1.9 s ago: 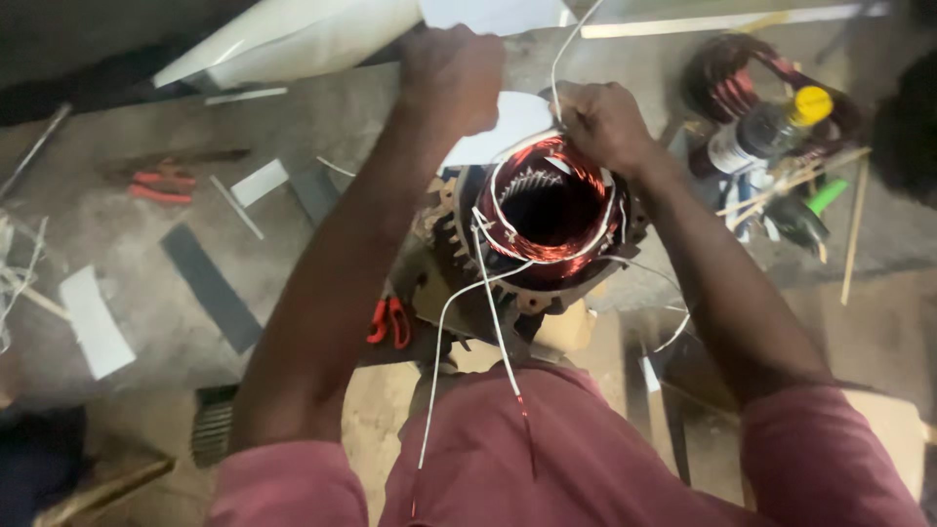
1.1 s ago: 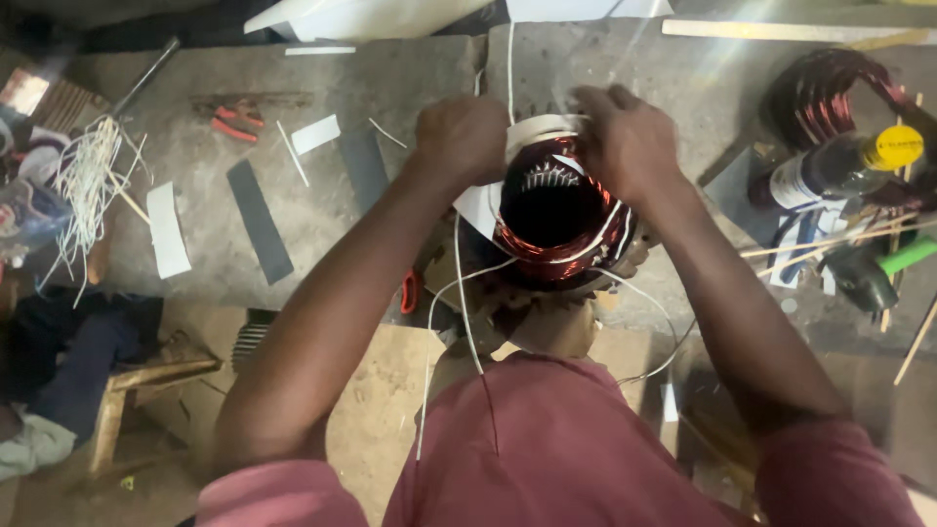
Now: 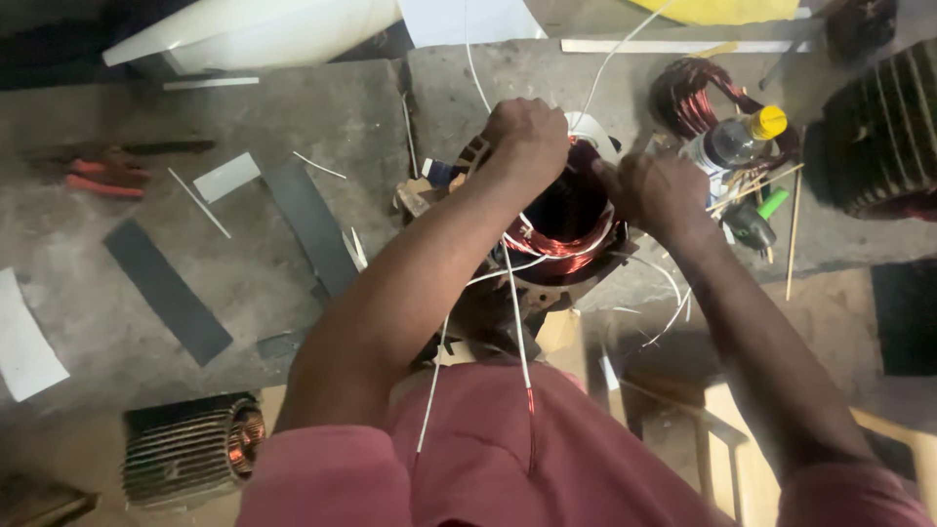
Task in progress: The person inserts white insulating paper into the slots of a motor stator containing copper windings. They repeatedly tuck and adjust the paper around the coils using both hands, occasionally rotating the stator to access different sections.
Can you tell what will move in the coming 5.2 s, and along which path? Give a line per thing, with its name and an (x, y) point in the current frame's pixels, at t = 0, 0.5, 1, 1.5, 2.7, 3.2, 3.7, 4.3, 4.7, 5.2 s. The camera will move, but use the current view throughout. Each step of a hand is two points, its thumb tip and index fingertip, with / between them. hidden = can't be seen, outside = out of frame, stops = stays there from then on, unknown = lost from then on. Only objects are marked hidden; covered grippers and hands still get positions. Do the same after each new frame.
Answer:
white insulating paper sheet: (589, 132) (604, 146) (564, 135) (544, 152) (577, 158) (557, 148) (577, 153) stops
dark grey strip: (310, 227) (310, 227) (310, 227) (310, 227) (310, 227) (310, 227) (310, 227) (312, 231) (210, 122) (603, 50)
left hand: (536, 141)/(538, 138) (554, 143)/(555, 142) (527, 153)/(523, 157) (505, 174)/(502, 177) (542, 172)/(537, 163) (534, 146)/(521, 142) (324, 289)/(308, 298) (373, 243)/(344, 240) (247, 189)/(235, 180) (529, 76)/(541, 59)
right hand: (597, 163)/(627, 187) (629, 198)/(633, 192) (587, 145)/(594, 136) (574, 155)/(569, 135) (596, 183)/(596, 168) (600, 164)/(599, 131) (662, 418)/(660, 397) (508, 416)/(511, 406) (624, 381)/(626, 367) (690, 130)/(720, 86)

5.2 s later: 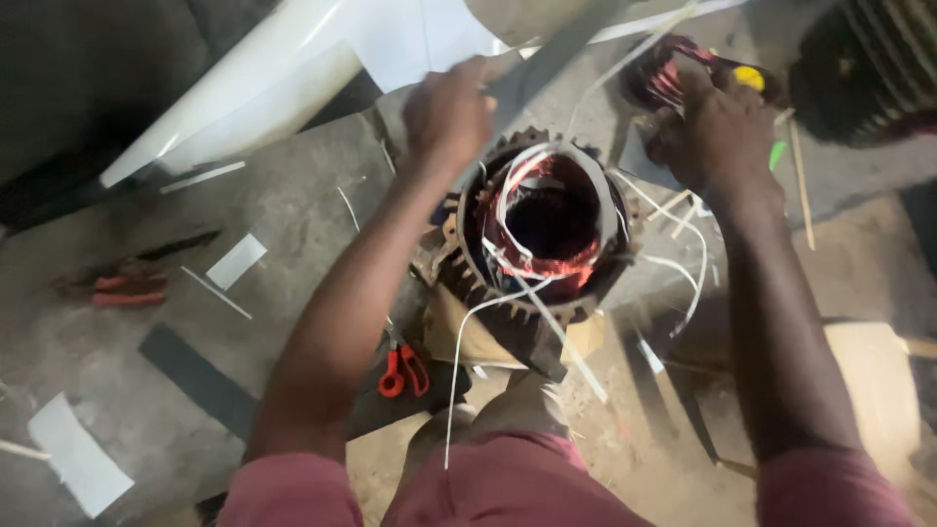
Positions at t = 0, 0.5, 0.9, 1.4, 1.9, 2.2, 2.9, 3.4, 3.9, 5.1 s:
white insulating paper sheet: (564, 152) (564, 152) (564, 152) (564, 152) (564, 152) (564, 152) (549, 163) (573, 173) (585, 166) (601, 226)
dark grey strip: (539, 70) (526, 129) (489, 152) (475, 156) (483, 170) (481, 191) (535, 156) (552, 154) (555, 144) (563, 146)
left hand: (484, 100)/(491, 82) (481, 175)/(477, 149) (452, 218)/(449, 212) (451, 224)/(459, 219) (447, 218)/(435, 220) (446, 243)/(436, 243) (468, 218)/(470, 197) (496, 182)/(499, 176) (510, 157)/(515, 154) (522, 144)/(522, 141)
right hand: (653, 114)/(671, 65) (559, 113)/(539, 101) (486, 112)/(461, 109) (469, 108)/(447, 116) (472, 127)/(449, 137) (490, 158)/(479, 160) (568, 185)/(571, 187) (612, 203)/(625, 203) (599, 163)/(608, 153) (589, 171)/(590, 158)

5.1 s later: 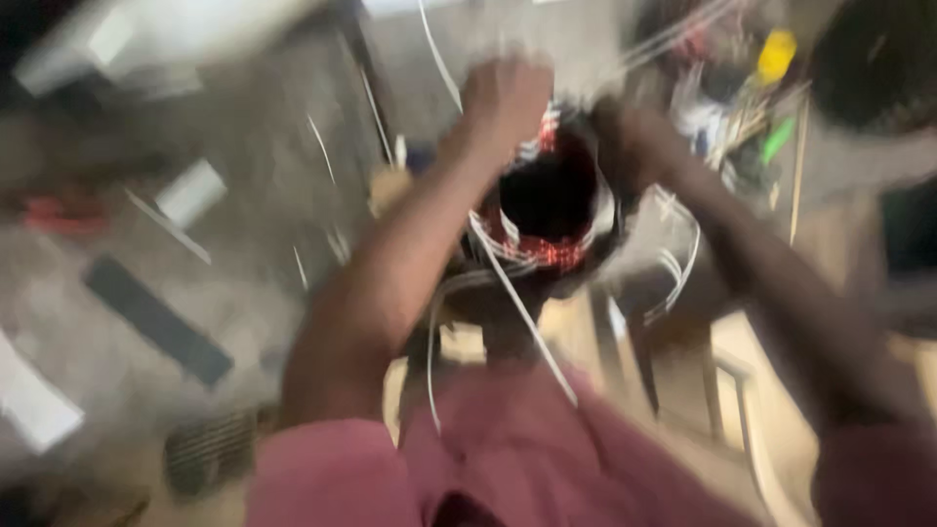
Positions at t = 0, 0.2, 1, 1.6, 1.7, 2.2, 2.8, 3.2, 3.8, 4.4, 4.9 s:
white insulating paper sheet: (600, 198) (607, 183) (588, 120) (554, 119) (564, 124) (569, 126) (587, 132) (600, 126) (582, 129) (587, 129) (604, 156)
left hand: (526, 93)/(526, 90) (532, 91)/(536, 88) (526, 112)/(531, 115) (482, 172)/(482, 173) (475, 175)/(472, 175) (471, 155)/(475, 139) (535, 119)/(536, 123) (538, 115)/(533, 122) (492, 157)/(497, 152) (525, 131)/(544, 107) (527, 123)/(532, 106)
right hand: (595, 133)/(598, 118) (604, 129)/(614, 125) (632, 180)/(637, 188) (595, 192)/(599, 199) (592, 189)/(593, 193) (590, 186)/(604, 203) (617, 206)/(624, 213) (627, 185)/(646, 189) (605, 162)/(618, 163) (615, 181)/(626, 193) (657, 230)/(661, 227)

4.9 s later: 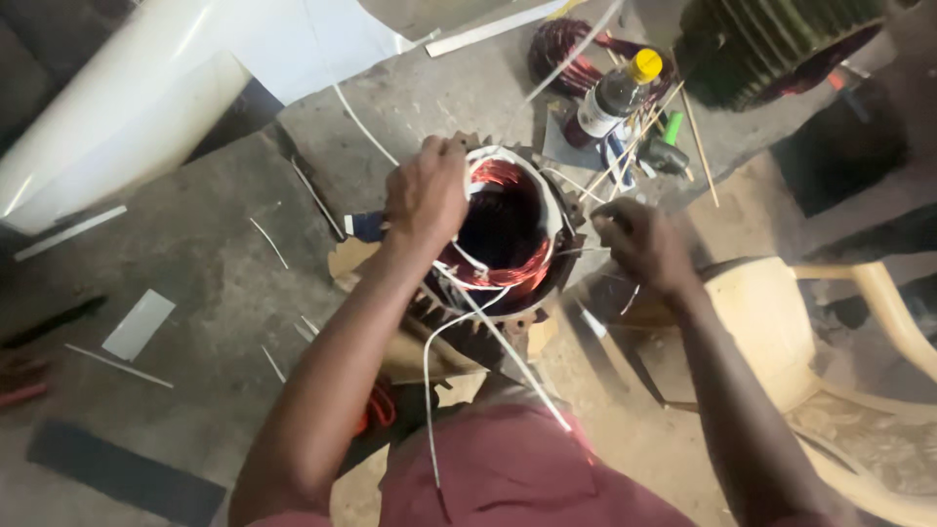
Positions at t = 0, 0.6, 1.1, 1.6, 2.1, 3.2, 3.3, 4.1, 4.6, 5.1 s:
white insulating paper sheet: (530, 176) (490, 183) (497, 167) (505, 155) (520, 208) (529, 146) (531, 144) (566, 167) (550, 145) (547, 150)
left hand: (453, 166)/(453, 150) (428, 191)/(428, 185) (421, 208)/(422, 189) (448, 201)/(444, 196) (430, 213)/(425, 193) (469, 141)/(480, 149) (475, 145)/(490, 147) (481, 152)/(480, 164) (497, 163)/(497, 165) (494, 167)/(483, 165)
right hand: (598, 228)/(601, 224) (509, 301)/(526, 243) (534, 198)/(539, 187) (538, 165)/(536, 143) (529, 179)/(528, 167) (541, 204)/(579, 204) (546, 196)/(582, 195) (575, 172)/(611, 143) (570, 182)/(594, 181) (578, 188)/(572, 174)

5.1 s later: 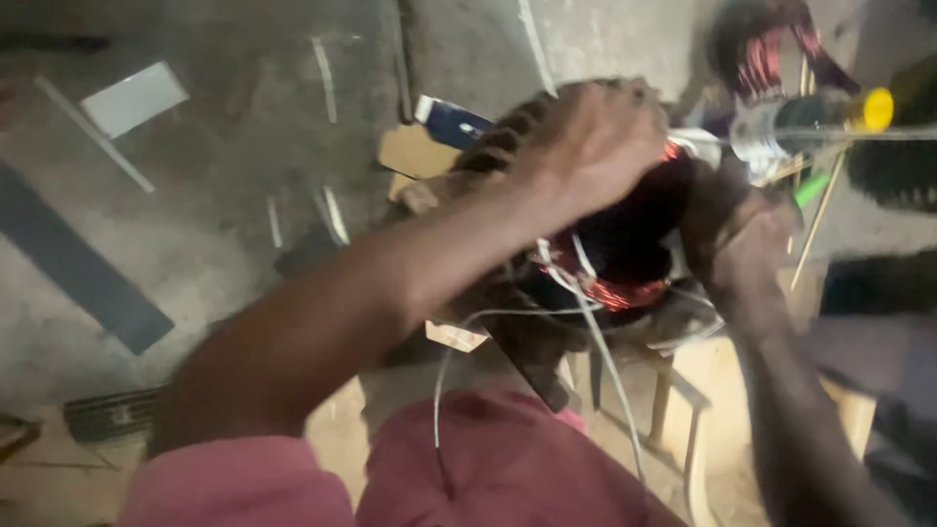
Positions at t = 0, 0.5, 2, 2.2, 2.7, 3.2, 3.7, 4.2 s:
white insulating paper sheet: (697, 143) (654, 119) (648, 109) (666, 113) (679, 128) (692, 143) (650, 199) (626, 177)
left hand: (625, 130)/(613, 120) (602, 97)/(592, 60) (576, 91)/(555, 92) (629, 67)/(647, 58) (698, 135)/(692, 126) (677, 92)/(696, 70) (520, 149)/(512, 155) (495, 160)/(486, 167)
right hand: (699, 204)/(703, 185) (670, 164)/(689, 166) (670, 136)/(681, 128) (679, 170)/(693, 179) (704, 227)/(724, 210) (697, 174)/(725, 162) (593, 120)/(601, 96) (556, 132)/(553, 125)

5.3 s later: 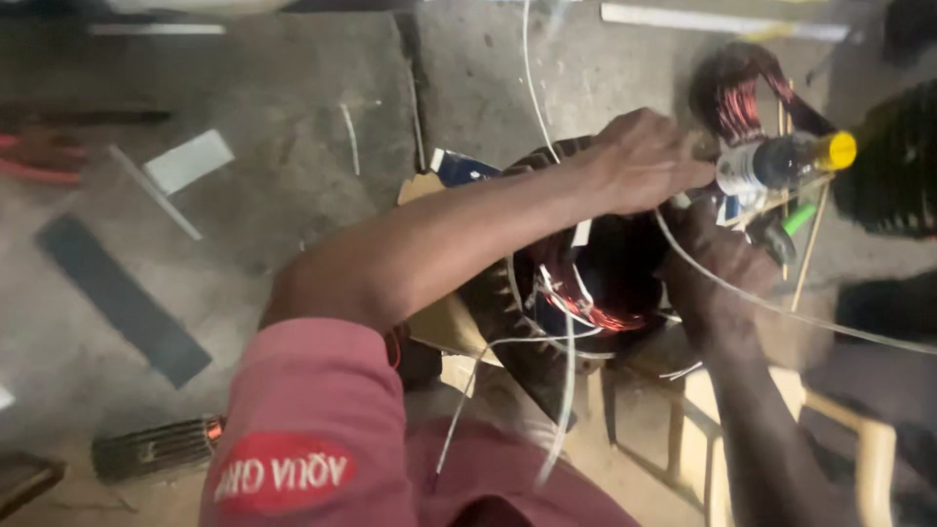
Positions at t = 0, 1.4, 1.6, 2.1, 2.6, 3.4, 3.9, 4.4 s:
white insulating paper sheet: (666, 212) (645, 235) (627, 220) (637, 196) (689, 231) (734, 245) (763, 254) (714, 500)
left hand: (702, 174)/(674, 179) (531, 197)/(523, 201) (517, 191)/(508, 194) (604, 135)/(587, 131) (684, 215)/(697, 186) (739, 204)/(740, 186) (741, 191)/(738, 174) (470, 215)/(462, 205)
right hand: (674, 250)/(680, 227) (579, 167)/(560, 142) (582, 178)/(537, 162) (641, 229)/(659, 232) (677, 266)/(684, 286) (713, 261)/(713, 266) (818, 320)/(851, 320) (719, 501)/(728, 512)

